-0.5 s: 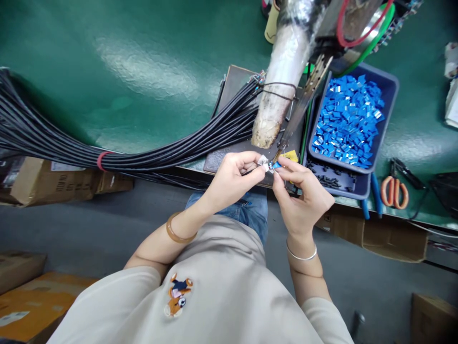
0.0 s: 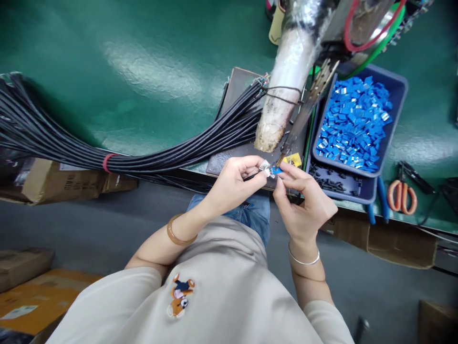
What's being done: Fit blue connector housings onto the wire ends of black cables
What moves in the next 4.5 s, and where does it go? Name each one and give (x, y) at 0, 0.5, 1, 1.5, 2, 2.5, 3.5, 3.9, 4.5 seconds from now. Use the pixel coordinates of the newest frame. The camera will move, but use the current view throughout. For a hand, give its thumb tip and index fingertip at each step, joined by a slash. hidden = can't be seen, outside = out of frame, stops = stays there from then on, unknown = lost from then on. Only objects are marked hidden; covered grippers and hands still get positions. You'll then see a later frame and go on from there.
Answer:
black cable: (250, 177) (249, 183) (253, 175) (253, 184) (245, 196) (247, 186) (252, 184) (216, 197) (192, 200)
blue connector housing: (276, 171) (278, 176) (280, 169) (282, 177) (285, 185) (280, 178) (280, 177) (260, 222) (271, 215)
thin silver solder wire: hidden hidden hidden (288, 163) (286, 168) (294, 171) (287, 164) (312, 169) (301, 166)
left hand: (271, 172)/(262, 181) (275, 178)/(262, 187) (272, 173)/(266, 179) (273, 183)/(268, 188) (271, 190)/(269, 194) (272, 180)/(269, 186) (273, 179)/(270, 186) (253, 221)/(261, 224) (249, 178)/(249, 182)
right hand: (277, 181)/(278, 184) (280, 184)/(281, 186) (278, 177)/(279, 179) (284, 184)/(286, 184) (276, 193)/(277, 195) (293, 189)/(300, 187) (282, 184)/(285, 188) (356, 196)/(354, 198) unknown

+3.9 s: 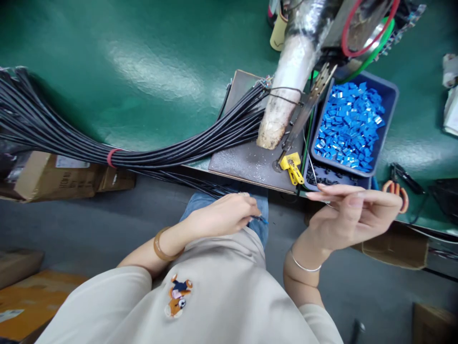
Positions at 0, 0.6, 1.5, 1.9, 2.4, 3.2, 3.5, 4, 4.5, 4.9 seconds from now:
black cable: (218, 194) (195, 194) stops
blue connector housing: (260, 219) (271, 211) stops
black cable: hidden (247, 170) (251, 187) (249, 190) (250, 191) (258, 198) (250, 191) (252, 188) (255, 188) (259, 188)
thin silver solder wire: (311, 166) (302, 164) (290, 161) (291, 167) (284, 167) (301, 158) (299, 169) (290, 164) stops
left hand: (253, 218)/(262, 221) (251, 175)/(251, 180) (276, 187)/(267, 187) (273, 185)/(266, 187) (282, 201)/(267, 200) (277, 200)/(273, 204) (266, 180)/(263, 180) (276, 191)/(269, 188) (271, 190)/(265, 190) (271, 189)/(266, 195)

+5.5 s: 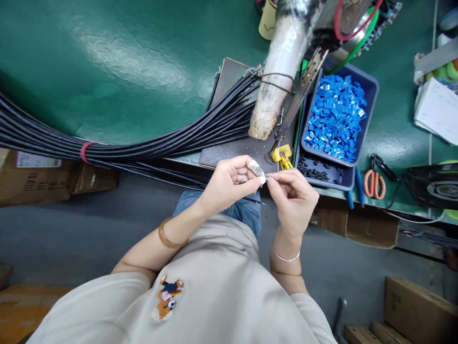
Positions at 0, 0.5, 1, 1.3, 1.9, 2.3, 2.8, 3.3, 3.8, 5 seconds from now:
black cable: (246, 181) (245, 182) (244, 178) (247, 178) (259, 199) (233, 183) (243, 178) (246, 183) stops
thin silver solder wire: (278, 157) (285, 154) (288, 160) (290, 163) (320, 132) (316, 127) (280, 156) (280, 157) stops
small black wire clip: hidden hidden hidden hidden hidden hidden (275, 174) (271, 176) (269, 178) (265, 183)
left hand: (270, 185)/(260, 179) (266, 188)/(256, 182) (270, 184)/(267, 181) (272, 185)/(265, 185) (274, 209)/(272, 214) (253, 181)/(251, 186) (265, 177)/(259, 180) (270, 181)/(262, 182) (266, 184)/(262, 185) (268, 188)/(257, 186)
right hand: (268, 178)/(267, 178) (277, 179)/(275, 179) (311, 177)/(304, 185) (282, 185)/(278, 177) (319, 173)/(313, 169) (311, 164)/(311, 164) (275, 176)/(275, 171) (272, 176)/(274, 175) (270, 177)/(271, 176) (266, 182)/(264, 180)

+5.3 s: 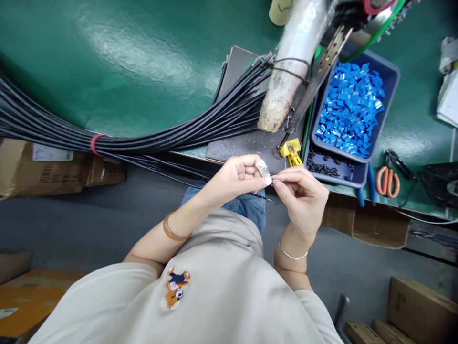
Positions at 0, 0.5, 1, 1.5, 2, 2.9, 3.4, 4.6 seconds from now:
left hand: (278, 187)/(264, 181) (278, 196)/(265, 191) (280, 180)/(267, 176) (276, 180)/(268, 177) (279, 178)/(263, 175) (280, 184)/(264, 180) (278, 187)/(262, 186) (278, 188)/(264, 178)

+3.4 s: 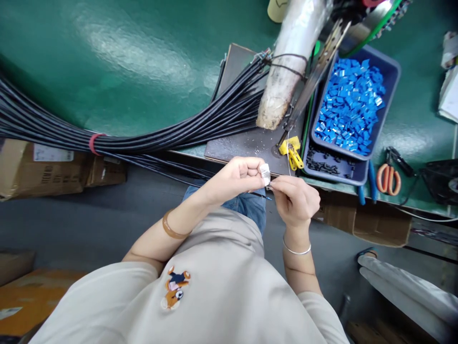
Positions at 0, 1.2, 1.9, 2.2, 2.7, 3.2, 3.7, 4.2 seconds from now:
black cable: (253, 177) (251, 178) (254, 179) (253, 180) (254, 180) (253, 183) (251, 179) (270, 203)
thin silver solder wire: (288, 158) (280, 156) (286, 153) (284, 155) (285, 154) (280, 156) (303, 156) (339, 165)
left hand: (277, 185)/(262, 184) (278, 186)/(263, 176) (277, 188)/(265, 179) (278, 189)/(265, 180) (278, 190)/(266, 179) (279, 197)/(265, 191) (275, 184)/(267, 186) (276, 210)/(274, 217)
right hand: (272, 184)/(270, 185) (272, 178)/(272, 179) (274, 181)/(273, 183) (274, 182)/(273, 182) (274, 181)/(274, 181) (270, 186)/(272, 187) (309, 180)/(305, 176) (332, 192)/(336, 199)

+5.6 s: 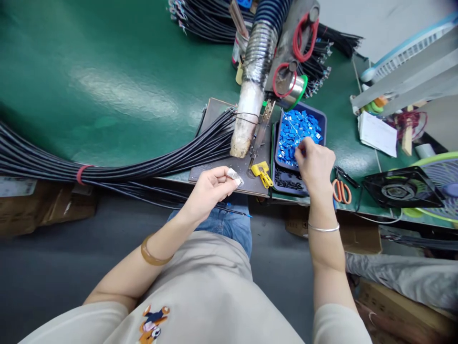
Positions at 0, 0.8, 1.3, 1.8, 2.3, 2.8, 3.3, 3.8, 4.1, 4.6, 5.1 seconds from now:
blue connector housing: hidden (257, 184) (251, 178) (251, 173) stops
thin silver solder wire: (292, 128) (260, 188) (254, 184) (255, 180) stops
left hand: (245, 182)/(236, 183) (248, 187)/(241, 187) (249, 180)/(242, 184) (249, 177)/(248, 178) (248, 173)/(248, 175) (248, 176)/(246, 178) stops
right hand: (300, 149)/(298, 151) (260, 192)/(259, 191) (255, 190)/(256, 194) (256, 187)/(256, 192) (253, 186)/(254, 190) (254, 186)/(256, 191) (253, 186)/(255, 190) (255, 187)/(256, 192) (254, 185)/(255, 189) (253, 186)/(254, 191) (253, 184)/(254, 186)

